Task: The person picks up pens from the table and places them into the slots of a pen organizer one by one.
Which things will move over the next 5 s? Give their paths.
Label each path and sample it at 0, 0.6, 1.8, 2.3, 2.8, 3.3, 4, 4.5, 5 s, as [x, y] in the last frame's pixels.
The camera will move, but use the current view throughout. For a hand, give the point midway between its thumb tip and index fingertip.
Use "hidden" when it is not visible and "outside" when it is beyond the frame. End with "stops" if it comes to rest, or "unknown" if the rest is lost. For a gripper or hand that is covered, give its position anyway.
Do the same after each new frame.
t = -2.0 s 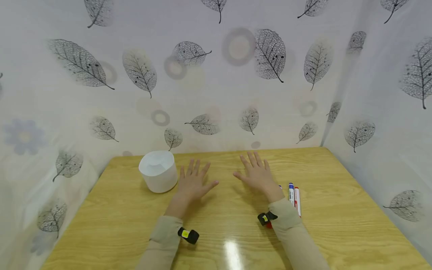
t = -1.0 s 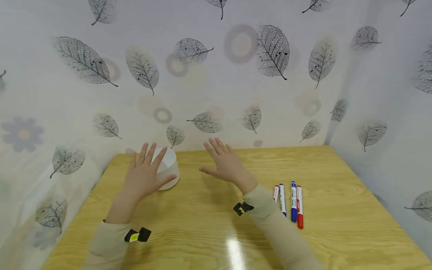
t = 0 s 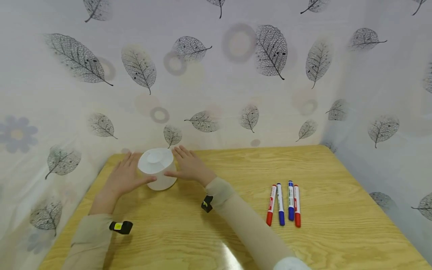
white round pen organizer: [158, 169] [159, 168] [174, 169] [182, 172] [191, 173] [203, 173] [217, 174] [222, 174] [223, 175]
left hand: [148, 165] [150, 166] [166, 169] [175, 172] [183, 172] [193, 172] [207, 173] [213, 173] [213, 170]

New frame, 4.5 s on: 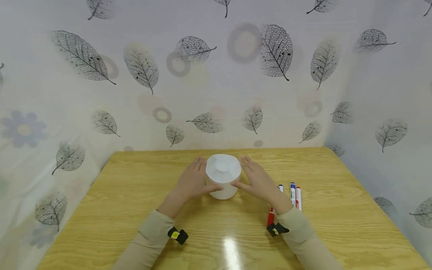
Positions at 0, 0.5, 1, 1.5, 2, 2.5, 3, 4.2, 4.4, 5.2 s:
red-capped white marker: [299, 202] [299, 202] [299, 202] [299, 202] [299, 202] [305, 209] [312, 207] [290, 176] [280, 169] [251, 156]
right hand: [236, 172] [247, 167] [277, 164] [294, 176] [300, 187] [301, 198] [300, 195] [290, 167] [281, 161] [253, 150]

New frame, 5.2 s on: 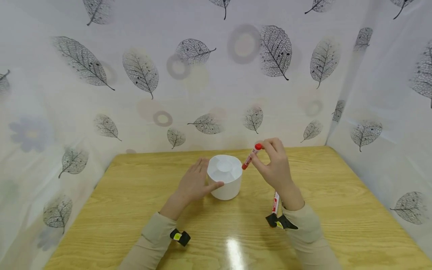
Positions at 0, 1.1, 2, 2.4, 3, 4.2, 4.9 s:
red-capped white marker: [252, 157] [239, 168] stops
blue-capped white marker: [294, 202] [294, 202] [294, 202] [294, 202] [294, 202] [298, 201] [303, 195]
right hand: [254, 150] [253, 155] [286, 157] [292, 171] [296, 182] [293, 188] [293, 182]

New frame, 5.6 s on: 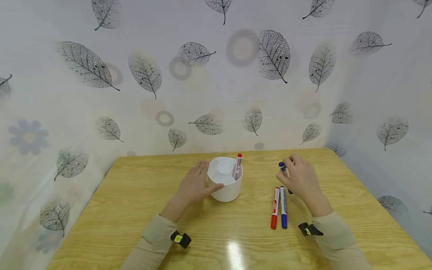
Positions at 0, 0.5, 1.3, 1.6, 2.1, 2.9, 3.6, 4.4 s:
blue-capped white marker: [286, 176] [274, 172] [248, 169] [239, 171] [231, 180] stops
right hand: [284, 168] [274, 165] [253, 164] [245, 166] [242, 168] [264, 177] [282, 185] [285, 193]

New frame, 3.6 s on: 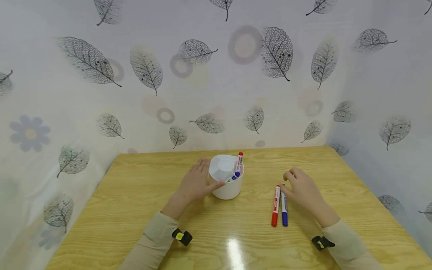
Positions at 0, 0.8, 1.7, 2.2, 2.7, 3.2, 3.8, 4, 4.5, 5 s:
blue-capped white marker: [284, 205] [284, 205] [285, 205] [287, 196] [279, 184] [267, 166] [260, 150] [256, 148] [241, 144] [235, 148]
right hand: [283, 183] [286, 191] [281, 193] [279, 185] [275, 171] [270, 163] [263, 147] [261, 141] [248, 139] [239, 142]

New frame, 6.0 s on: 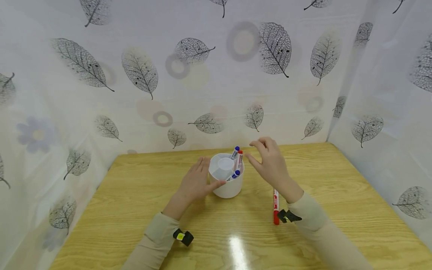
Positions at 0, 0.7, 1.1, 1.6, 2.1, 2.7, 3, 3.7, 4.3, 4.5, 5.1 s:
red-capped white marker: [276, 205] [276, 205] [276, 205] [276, 205] [281, 205] [292, 203] [276, 186] [274, 174] [272, 171] [269, 168] [253, 158]
right hand: [248, 151] [269, 170] [274, 181] [278, 189] [277, 191] [278, 190] [276, 186] [273, 172] [272, 162] [269, 159] [255, 150]

